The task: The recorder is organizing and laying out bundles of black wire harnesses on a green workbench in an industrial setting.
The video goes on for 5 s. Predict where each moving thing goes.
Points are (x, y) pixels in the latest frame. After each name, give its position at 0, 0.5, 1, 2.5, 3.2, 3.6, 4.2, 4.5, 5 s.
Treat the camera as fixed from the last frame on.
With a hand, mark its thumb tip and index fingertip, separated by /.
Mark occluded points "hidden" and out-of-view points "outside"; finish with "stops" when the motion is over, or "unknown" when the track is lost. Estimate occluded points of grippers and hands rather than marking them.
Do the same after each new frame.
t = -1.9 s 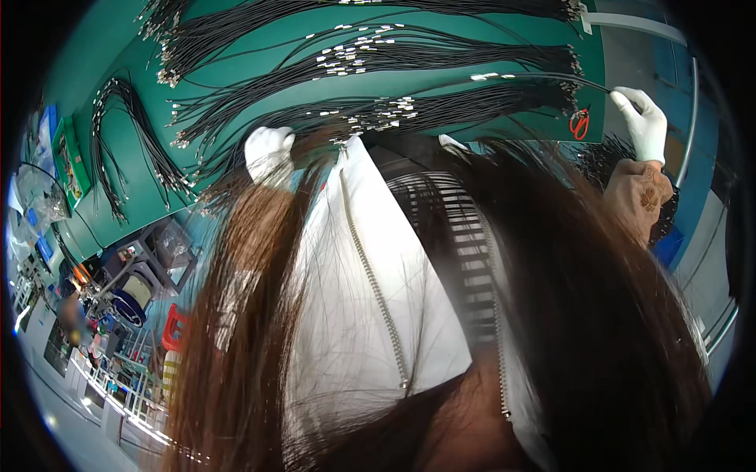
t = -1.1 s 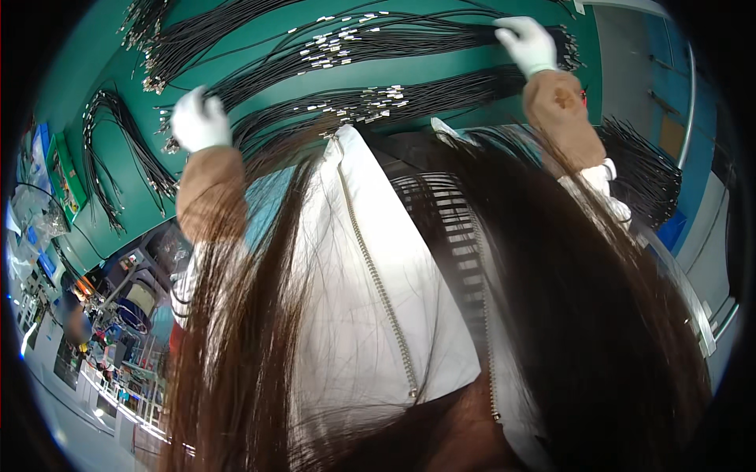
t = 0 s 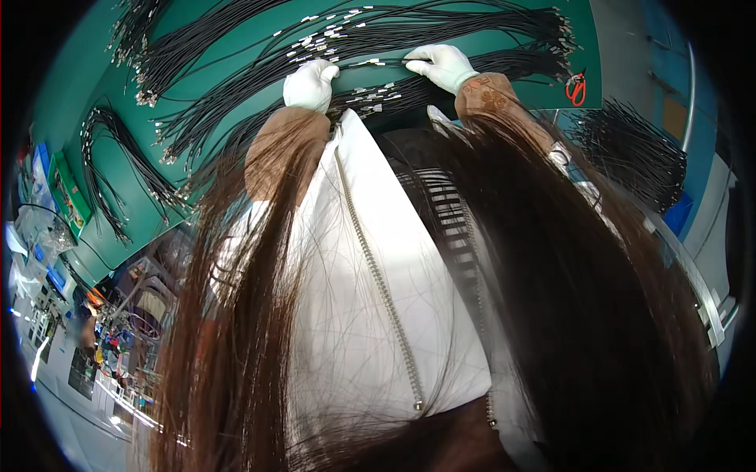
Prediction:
left hand: (335, 67)/(332, 69) (330, 62)/(328, 67) (316, 89)/(311, 85) (296, 99)/(294, 97) (305, 90)/(298, 89) (313, 98)/(310, 95) (362, 81)/(356, 79) (344, 82)/(334, 84) (310, 93)/(304, 90)
right hand: (408, 65)/(408, 57) (442, 70)/(445, 63) (443, 55)/(444, 54) (452, 61)/(457, 55) (405, 92)/(408, 85) (406, 68)/(406, 66) (399, 69)/(402, 66) (419, 59)/(415, 47) (396, 88)/(395, 84)

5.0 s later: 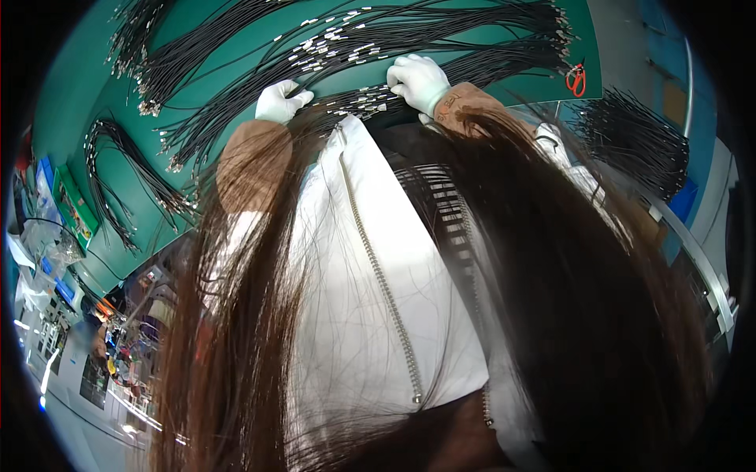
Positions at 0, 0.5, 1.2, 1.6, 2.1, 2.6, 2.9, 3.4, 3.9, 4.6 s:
bunch of black wires with white labels: (366, 52) (370, 62) (373, 71) (368, 63) (374, 62) (478, 37) (491, 29) (334, 22) hidden hidden
left hand: (311, 97)/(305, 94) (317, 113)/(314, 106) (372, 84)/(359, 88) (355, 71)/(346, 85) (356, 79)/(351, 89) (286, 141)/(276, 143) (253, 125)/(237, 136) (170, 153)/(155, 161) (305, 102)/(300, 91) (336, 84)/(333, 82)
right hand: (396, 87)/(394, 83) (393, 88)/(392, 80) (394, 85)/(395, 77) (447, 56)/(451, 49) (519, 2)/(540, 21) (609, 29)/(614, 43) (612, 38)/(620, 51) (500, 8)/outside (430, 69)/(429, 62) (405, 66)/(408, 58)

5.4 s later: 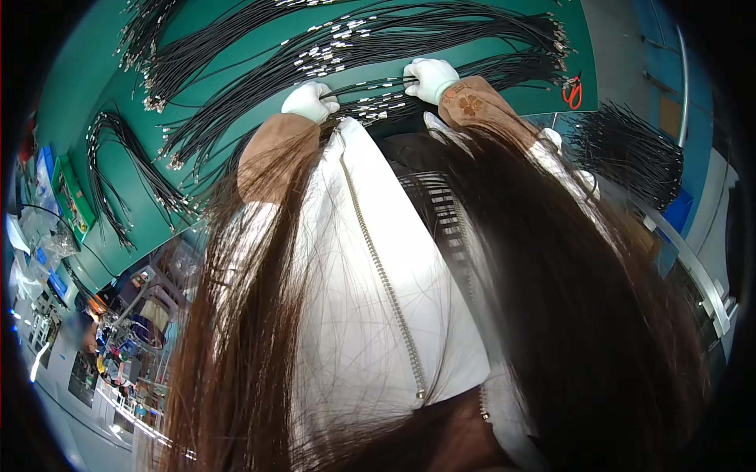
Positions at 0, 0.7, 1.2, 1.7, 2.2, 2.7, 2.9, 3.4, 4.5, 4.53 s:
bunch of black wires with white labels: (372, 85) (366, 73) (364, 75) (367, 85) (365, 80) (362, 72) (366, 72) (367, 61) (364, 71) (365, 71)
left hand: (336, 106)/(332, 101) (326, 89)/(322, 86) (304, 117)/(298, 109) (317, 107)/(315, 101) (332, 102)/(333, 94) (299, 93)/(292, 92) (303, 94)/(297, 96) (316, 115)/(311, 114) (309, 89)/(295, 98) (309, 89)/(295, 97)
right hand: (409, 90)/(409, 81) (405, 73)/(407, 65) (404, 75)/(408, 67) (404, 89)/(403, 80) (406, 81)/(409, 72) (423, 89)/(422, 78) (418, 73)/(419, 60) (416, 47)/(416, 38) (410, 94)/(406, 77) (410, 93)/(406, 76)

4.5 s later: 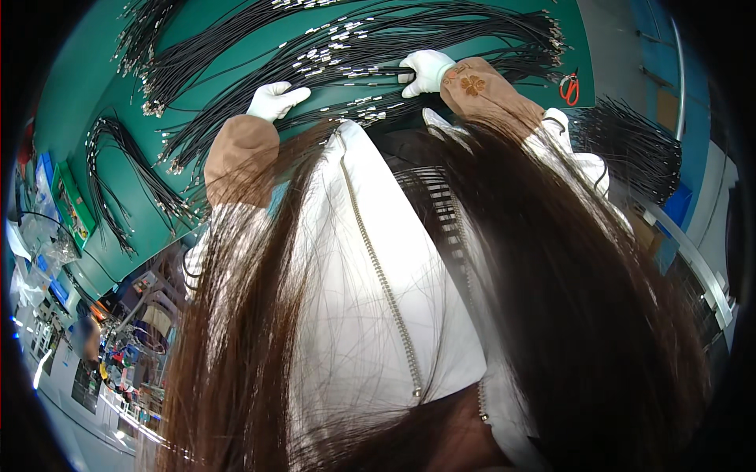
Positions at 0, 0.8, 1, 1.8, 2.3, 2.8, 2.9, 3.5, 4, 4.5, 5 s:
bunch of black wires with white labels: (361, 73) (359, 65) (358, 67) (362, 79) (364, 84) (361, 78) (362, 79) (363, 82) (366, 88) (357, 80) (360, 87)
left hand: (307, 92)/(293, 101) (312, 115)/(301, 110) (312, 105)/(302, 104) (312, 99)/(303, 97) (312, 115)/(308, 107) (308, 106)/(300, 101) (311, 106)/(305, 100) (324, 102)/(316, 96) (321, 111)/(316, 102) (313, 101)/(307, 94) (320, 120)/(317, 111)
right hand: (407, 94)/(402, 77) (399, 66)/(400, 57) (402, 81)/(398, 54) (415, 91)/(413, 73) (419, 91)/(411, 75) (411, 76)/(407, 63) (411, 77)/(408, 65) (412, 87)/(410, 71) (413, 89)/(408, 75) (404, 80)/(404, 62) (411, 92)/(409, 81)

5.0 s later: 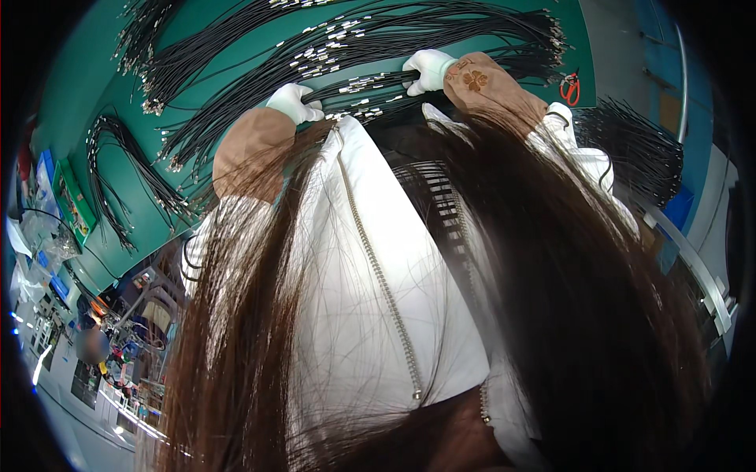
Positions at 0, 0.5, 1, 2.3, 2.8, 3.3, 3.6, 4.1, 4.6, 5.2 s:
bunch of black wires with white labels: (359, 85) (358, 88) (358, 85) (361, 95) (349, 84) (407, 75) (407, 64) (405, 65) (353, 32) hidden
left hand: (319, 117)/(315, 109) (317, 115)/(314, 109) (317, 107)/(313, 104) (320, 127)/(318, 112) (303, 109)/(303, 99) (287, 133)/(274, 132) (249, 149)/(238, 150) (223, 171)/(211, 175) (183, 141)/(173, 146) (216, 131)/(199, 124)
right hand: (410, 90)/(408, 79) (414, 91)/(414, 79) (412, 85)/(408, 70) (424, 119)/(422, 102) (463, 86)/(453, 70) (553, 51)/(556, 46) (551, 36)/(557, 37) (547, 32)/(551, 28) (516, 12)/(520, 10) (495, 40)/(491, 26)

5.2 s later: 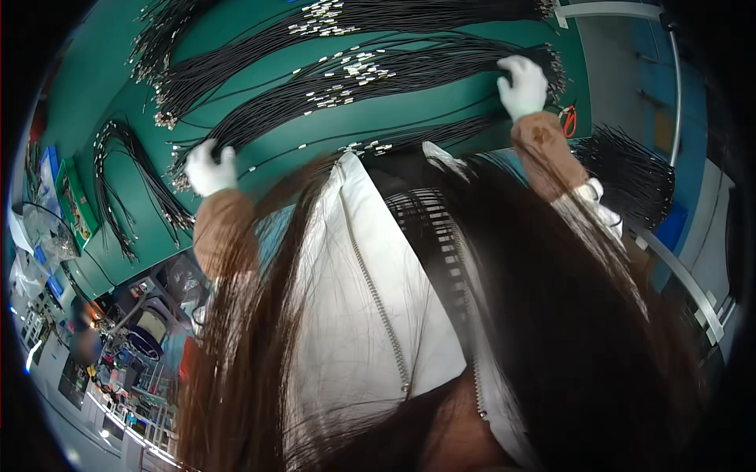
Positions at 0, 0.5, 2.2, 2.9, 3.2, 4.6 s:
bunch of black wires with white labels: (331, 137) (348, 133) (353, 132) (346, 127) (347, 125) (349, 122)
left hand: (230, 150)/(213, 140) (299, 148)/(291, 143) (330, 158)/(322, 150) (329, 134)/(322, 133) (335, 150)/(333, 147) (305, 176)/(283, 150)
right hand: (503, 77)/(500, 63) (425, 120)/(426, 116) unknown

